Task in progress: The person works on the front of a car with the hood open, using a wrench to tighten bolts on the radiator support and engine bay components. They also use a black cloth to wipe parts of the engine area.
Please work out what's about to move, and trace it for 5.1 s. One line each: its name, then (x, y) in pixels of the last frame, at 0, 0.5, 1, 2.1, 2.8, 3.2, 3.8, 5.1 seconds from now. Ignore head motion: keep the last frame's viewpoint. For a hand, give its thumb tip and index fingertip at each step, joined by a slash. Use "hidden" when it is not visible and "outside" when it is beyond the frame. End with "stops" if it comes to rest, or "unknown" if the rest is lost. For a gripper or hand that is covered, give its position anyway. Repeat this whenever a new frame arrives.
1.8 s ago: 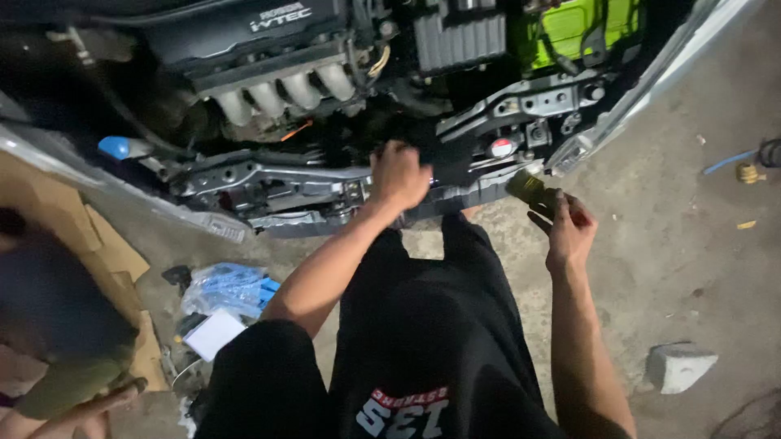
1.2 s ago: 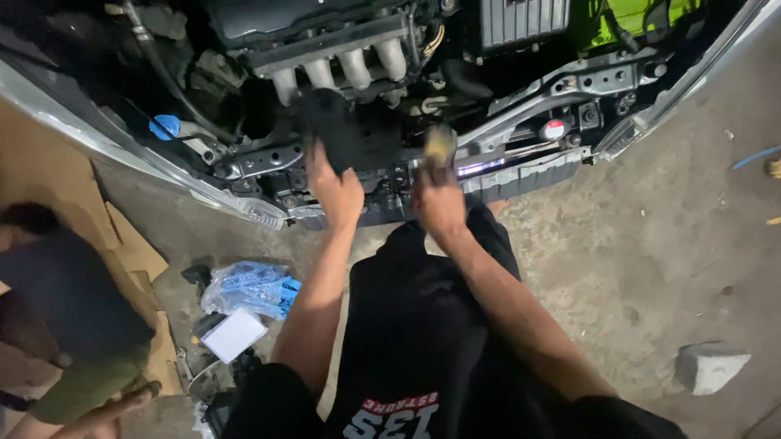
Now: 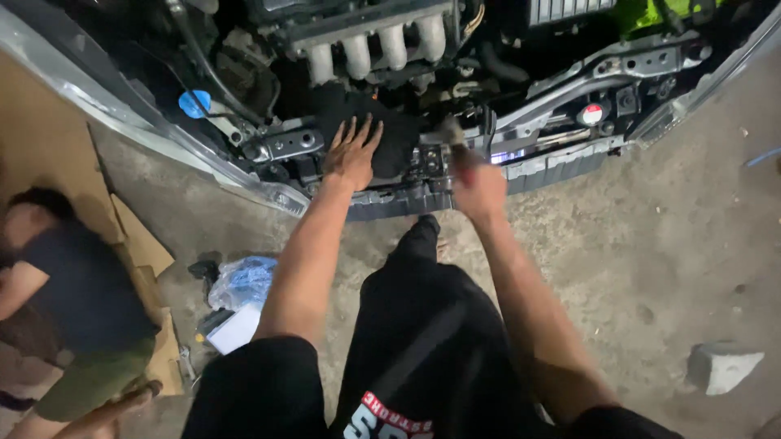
black cloth: (369, 132) (369, 128) (369, 126) (373, 127) (368, 130) (363, 129) (312, 132) (391, 133)
paintbrush with red-tipped handle: (459, 149) (475, 145) (450, 151) (437, 161) (460, 156) (424, 152) (410, 148) (479, 214)
left hand: (368, 168)/(381, 124) (371, 161)/(384, 121) (375, 165)/(385, 124) (375, 170)/(388, 127) (372, 171)/(379, 132) (371, 173)/(379, 132) (315, 159)/(308, 134) (397, 188)/(426, 160)
right hand: (457, 179)/(460, 168) (464, 182)/(464, 179) (444, 168)/(448, 150) (438, 176)/(441, 177) (452, 184)/(455, 166) (424, 178)/(428, 170) (399, 165)/(402, 148) (483, 209)/(485, 205)

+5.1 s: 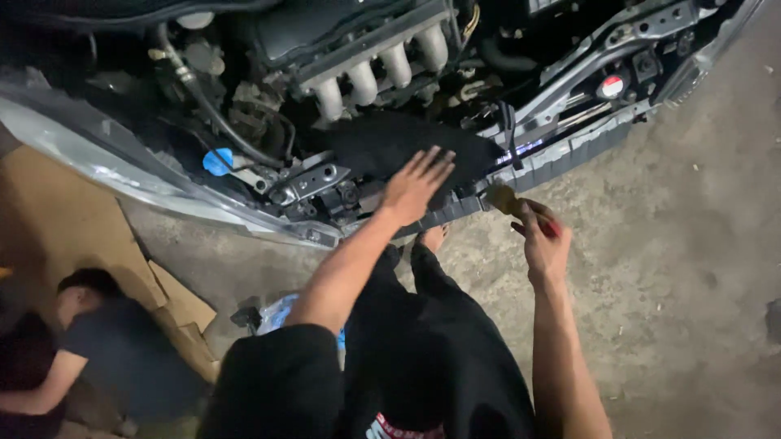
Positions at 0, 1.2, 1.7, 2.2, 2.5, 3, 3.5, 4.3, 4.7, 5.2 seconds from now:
black cloth: (409, 146) (330, 194) (305, 199) (290, 190) (307, 182) (329, 174) (361, 160) (320, 180) (299, 205) (219, 232)
paintbrush with red-tipped handle: (519, 209) (456, 181) (367, 208) (361, 189) (438, 170) (473, 199) (473, 187) (379, 157) (324, 167) (308, 173)
left hand: (425, 199)/(450, 165) (349, 231)/(336, 193) (322, 242)/(306, 216) (311, 224)/(305, 212) (355, 209)/(326, 198) (349, 202)/(363, 169) (381, 195)/(396, 162) (328, 230)/(312, 195) (308, 250)/(287, 239) (189, 263)/(198, 265)
right hand: (522, 202)/(523, 198) (446, 195)/(449, 194) (366, 225)/(361, 204) (365, 210)/(355, 192) (434, 187)/(434, 179) (473, 210)/(474, 210) (476, 193)/(475, 186) (379, 167)/(386, 164) (322, 171)/(324, 171) (312, 179)/(317, 185)

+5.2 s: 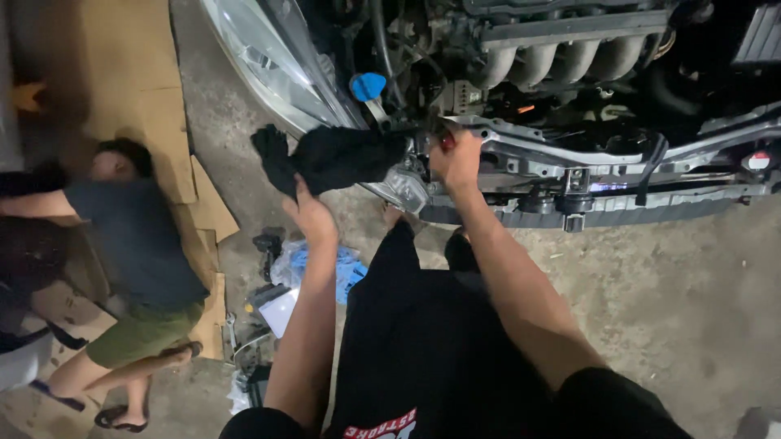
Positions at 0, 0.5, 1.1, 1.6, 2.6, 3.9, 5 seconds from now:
black cloth: (330, 156) (367, 119) (378, 127) (380, 119) (333, 141) (424, 157) (469, 148)
paintbrush with red-tipped handle: (439, 132) (440, 140) (449, 169) (435, 170) (393, 159) (516, 203) (621, 216)
left hand: (298, 175)/(295, 180) (381, 160)/(366, 132) (391, 161)/(381, 139) (385, 139)/(371, 138) (306, 151)/(303, 141) (484, 180)/(473, 136) (460, 169)/(464, 126)
right hand: (440, 139)/(442, 147) (423, 139)/(427, 151) (436, 199)/(439, 190) (429, 199)/(433, 193) (387, 181)/(391, 164) (518, 195)/(521, 194) (634, 211)/(628, 211)

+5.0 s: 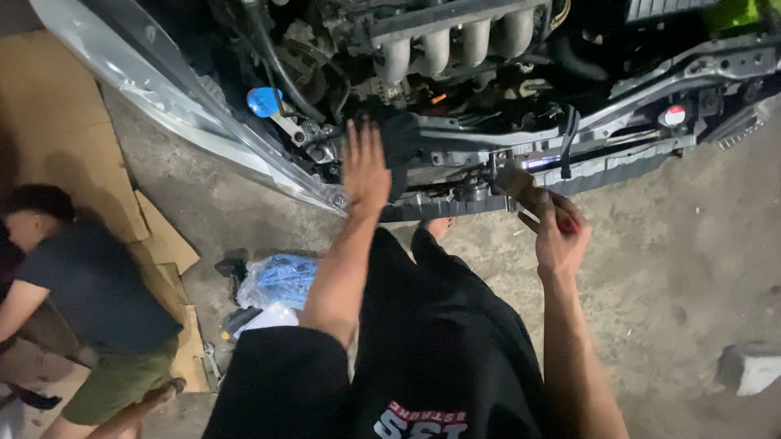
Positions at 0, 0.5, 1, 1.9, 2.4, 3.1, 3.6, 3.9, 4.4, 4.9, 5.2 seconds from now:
paintbrush with red-tipped handle: (533, 198) (534, 190) (514, 197) (469, 193) (503, 192) (559, 210) (535, 184) (526, 190) (544, 174) (551, 162) (520, 169)
left hand: (386, 168)/(376, 125) (364, 161)/(366, 133) (381, 148)/(385, 128) (383, 141)/(385, 114) (409, 135)/(416, 110) (381, 170)/(376, 118) (358, 158)/(360, 130) (393, 151)/(395, 123) (414, 157)/(402, 111) (397, 148)/(389, 121) (417, 170)/(402, 141)
right hand: (543, 191)/(540, 191) (544, 182)/(541, 180) (527, 191)/(525, 189) (474, 191)/(475, 183) (513, 190)/(510, 191) (572, 203)/(567, 204) (542, 173)/(543, 173) (536, 179)/(534, 177) (565, 172)/(564, 173) (566, 154)/(565, 155) (531, 160)/(531, 159)

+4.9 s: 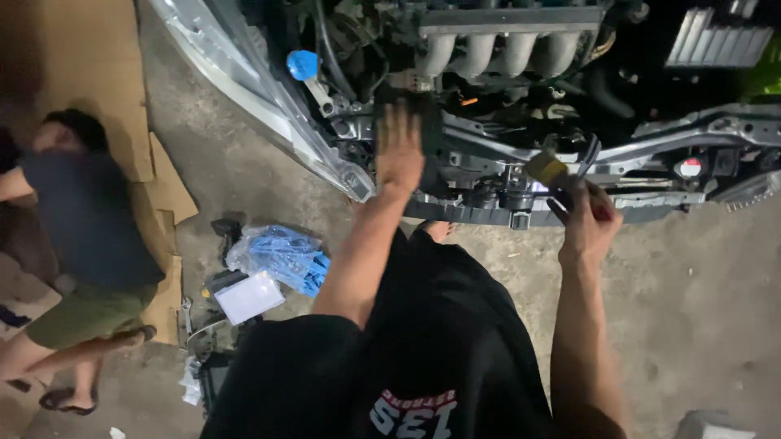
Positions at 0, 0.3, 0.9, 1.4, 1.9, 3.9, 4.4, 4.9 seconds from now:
black cloth: (412, 132) (419, 144) (220, 86) outside outside hidden hidden hidden
paintbrush with red-tipped handle: (564, 183) (538, 181) (469, 161) (447, 128) (407, 169) hidden outside outside
left hand: (417, 141)/(416, 113) (432, 167)/(424, 136) (202, 72)/(237, 91) (246, 9)/outside (260, 20)/outside unknown
right hand: (580, 178)/(579, 179) (545, 177)/(545, 176) (440, 155)/(446, 154) (365, 121)/(369, 112) (323, 142)/(337, 162) unknown

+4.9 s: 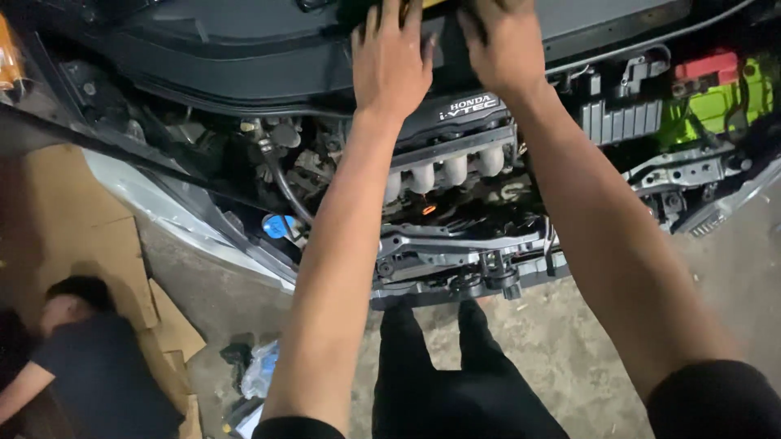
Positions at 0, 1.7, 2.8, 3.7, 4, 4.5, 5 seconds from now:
left hand: (426, 34)/outside (465, 42)/outside stops

